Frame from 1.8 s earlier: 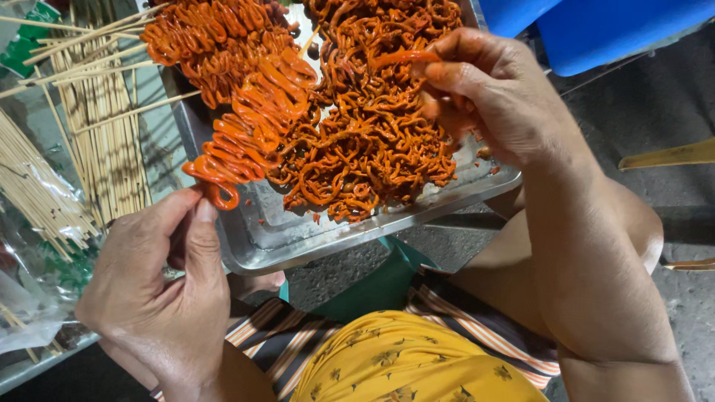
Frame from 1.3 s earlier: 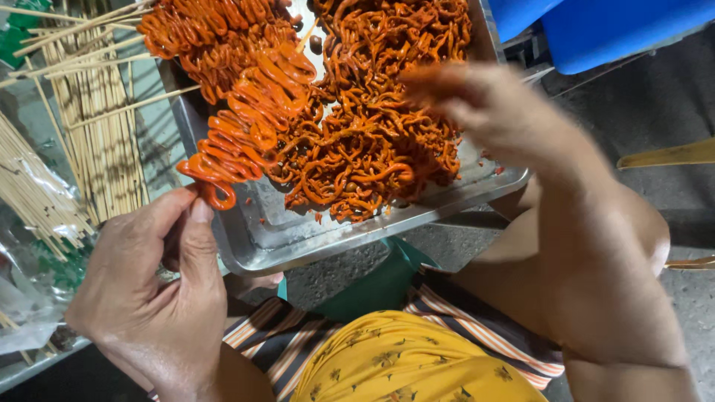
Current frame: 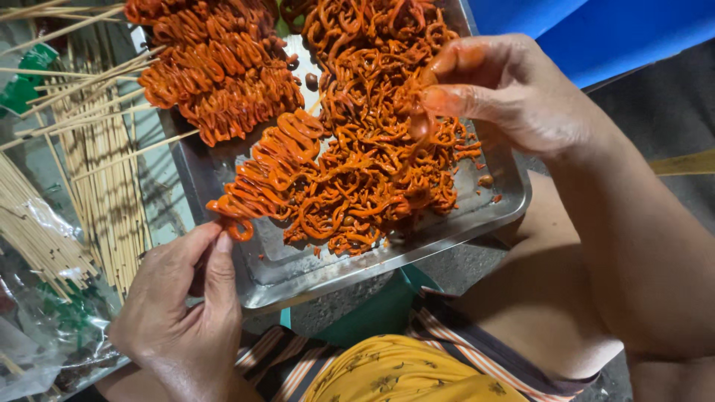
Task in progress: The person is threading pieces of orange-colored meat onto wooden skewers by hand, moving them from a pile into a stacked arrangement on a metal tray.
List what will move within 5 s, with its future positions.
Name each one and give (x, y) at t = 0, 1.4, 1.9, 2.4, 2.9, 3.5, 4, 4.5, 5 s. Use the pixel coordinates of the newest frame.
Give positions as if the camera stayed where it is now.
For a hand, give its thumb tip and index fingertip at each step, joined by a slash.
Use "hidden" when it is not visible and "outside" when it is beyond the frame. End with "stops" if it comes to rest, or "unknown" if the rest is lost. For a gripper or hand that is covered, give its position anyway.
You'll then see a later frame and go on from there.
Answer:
wooden skewer loaded with orange meat: (269, 171) (310, 187) (313, 185) (320, 187) (312, 185) (315, 188) (318, 186) (317, 185) (322, 183)
orange meat strand: (422, 117) (375, 114) (365, 106) (368, 110) (371, 113) (369, 116) (362, 118) (371, 124) (376, 125)
left hand: (223, 231)/(206, 224) (261, 247)/(245, 238) (265, 246)/(250, 237) (271, 250)/(260, 239) (262, 243)/(253, 231) (261, 247)/(251, 235) (271, 258)/(257, 245) (257, 248)/(245, 237) (255, 247)/(245, 235)
right hand: (434, 93)/(429, 80) (401, 128)/(391, 99) (385, 133)/(384, 95) (402, 100)/(390, 97) (406, 110)/(386, 97) (403, 111)/(385, 96) (394, 125)/(383, 107) (384, 130)/(370, 101) (401, 112)/(388, 101)

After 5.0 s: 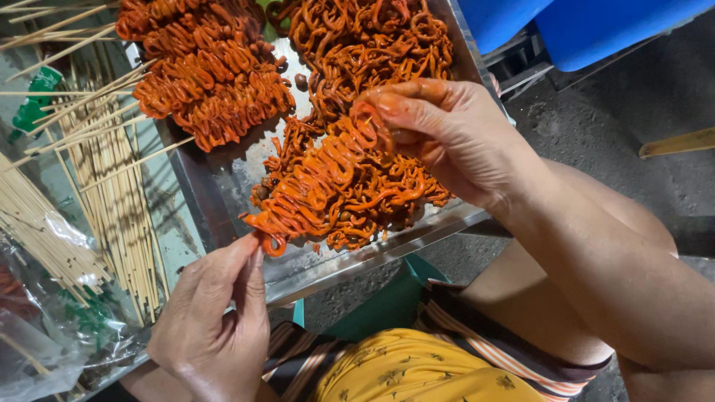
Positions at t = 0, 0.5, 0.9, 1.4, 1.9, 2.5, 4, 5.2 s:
orange meat strand: (369, 121) (363, 119) (362, 117) (357, 123) (360, 121) (368, 100) (365, 115) (345, 107)
left hand: (252, 245)/(240, 234) (251, 244)/(237, 236) (255, 242)/(240, 233) (253, 264)/(244, 242) (270, 243)/(259, 237) (268, 236)/(258, 227) (268, 242)/(256, 233) (255, 240)/(240, 232)
right hand: (392, 107)/(380, 96) (397, 112)/(382, 89) (396, 114)/(384, 92) (384, 126)/(373, 104) (388, 121)/(372, 93) (406, 92)/(388, 83) (409, 88)/(384, 68) (375, 137)/(368, 88)

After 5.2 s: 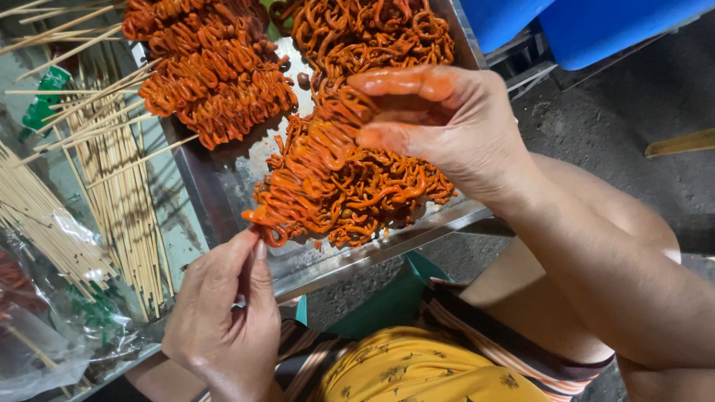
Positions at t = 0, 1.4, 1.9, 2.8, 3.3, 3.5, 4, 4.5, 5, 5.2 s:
wooden skewer loaded with orange meat: (307, 170) (315, 176) (310, 179) (320, 164) (332, 149) (334, 144) (337, 148) (347, 149) (345, 154) (339, 162)
left hand: (258, 238)/(243, 229) (261, 244)/(247, 230) (261, 247)/(248, 236) (273, 234)/(263, 227) (286, 226)/(275, 217) (289, 226)/(278, 217) (294, 225)/(283, 218) stops
right hand: (377, 135)/(369, 87) (390, 101)/(380, 72) (373, 121)/(365, 92) (386, 102)/(373, 79) (319, 206)/(314, 154) (318, 200)/(318, 153) (340, 187)/(332, 142) (353, 168)/(346, 133) (363, 148)/(360, 120) (382, 138)/(355, 101)

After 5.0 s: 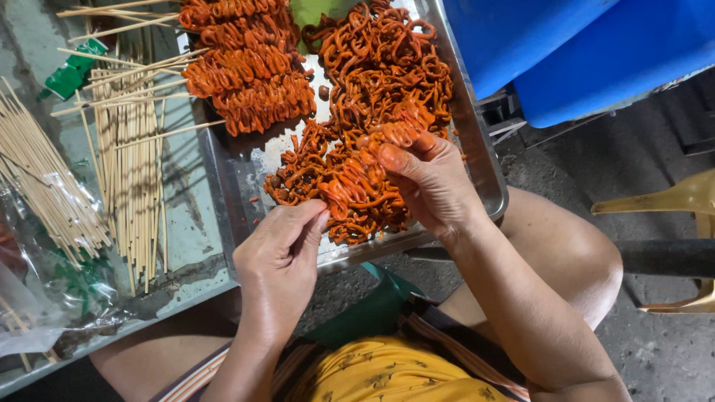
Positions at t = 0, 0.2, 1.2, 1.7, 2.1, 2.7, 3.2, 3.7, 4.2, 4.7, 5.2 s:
wooden skewer loaded with orange meat: (374, 156) (372, 160) (369, 158) (356, 126) (374, 128) (360, 132) (369, 139) (351, 128) (190, 60) (232, 44) (232, 44)
left hand: (324, 215)/(317, 204) (323, 215)/(316, 204) (314, 218)/(312, 203) (304, 206)/(311, 195) (318, 212)/(322, 201) (309, 210)/(314, 198) (315, 212)/(318, 202) (297, 200)/(297, 188) (128, 123)/(121, 103) (101, 203)/(87, 190) (138, 185)/(136, 179)
right hand: (389, 154)/(386, 131) (416, 144)/(392, 112) (430, 109)/(421, 92) (377, 170)/(373, 134) (351, 183)/(350, 149) (409, 128)/(406, 118) (422, 132)/(408, 139) (386, 213)/(390, 175) (394, 201)/(384, 155) (407, 189)/(400, 181) (410, 195)/(401, 173)

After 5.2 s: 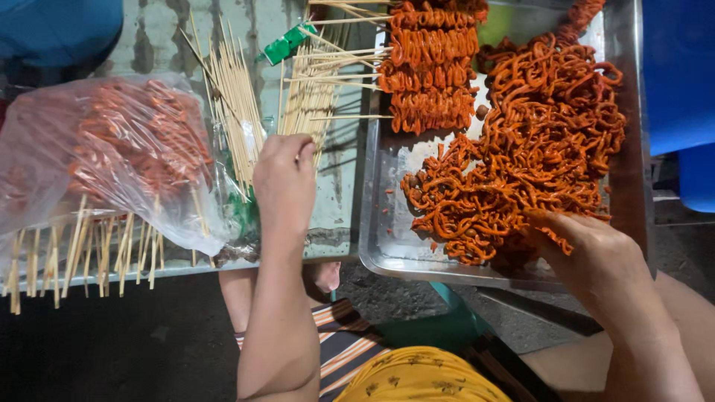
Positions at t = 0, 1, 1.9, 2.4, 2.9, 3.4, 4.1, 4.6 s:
bare wooden skewer: hidden hidden (298, 126) (484, 167) (477, 177) (441, 163) (412, 152) (423, 162)
orange meat strand: hidden hidden hidden hidden (573, 171) (584, 183) (586, 162) hidden
left hand: (308, 145)/(306, 139) (303, 148)/(298, 147) (299, 139)/(291, 142) (434, 197)/(446, 179) (447, 200)/(449, 184) (413, 183)/(415, 172) (387, 177)/(389, 164) (400, 180)/(401, 169)
right hand: (540, 243)/(540, 218) (542, 245)/(547, 222) (559, 238)/(565, 217) (592, 188)/(590, 173) (557, 208)/(560, 193) (616, 192)/(613, 181) (582, 186)/(574, 161) (584, 179)/(569, 166)

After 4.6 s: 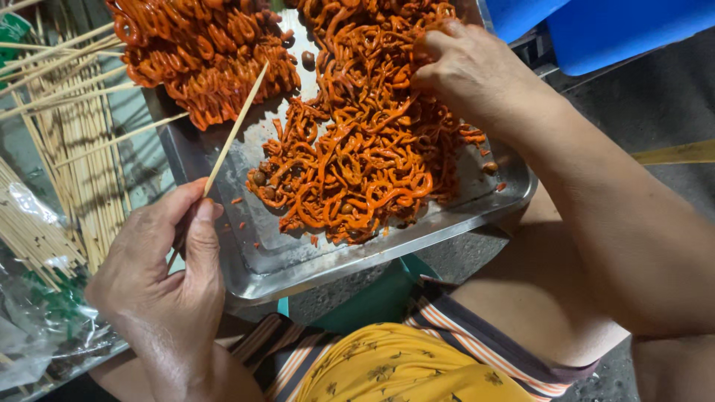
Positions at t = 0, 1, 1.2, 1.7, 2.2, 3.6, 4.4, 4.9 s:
bare wooden skewer: (220, 162) (198, 161) (199, 160) (217, 163) (231, 167) (315, 200) (273, 173) (239, 162)
orange meat strand: (418, 61) (388, 118) (372, 141) hidden hidden hidden hidden hidden
long orange meat strand: hidden hidden hidden (391, 152) (393, 149) (359, 193) (387, 130) (508, 87)
left hand: (204, 196)/(194, 184) (185, 196)/(174, 179) (191, 193)/(178, 181) (205, 196)/(192, 182) (214, 200)/(208, 185) (316, 211)/(307, 196) (277, 195)/(272, 182) (231, 195)/(223, 161)
right hand: (434, 89)/(415, 81) (394, 104)/(381, 88) (363, 127)/(343, 100) (392, 162)/(395, 135) (419, 146)/(402, 135) (374, 204)/(364, 182) (454, 112)/(446, 93) outside

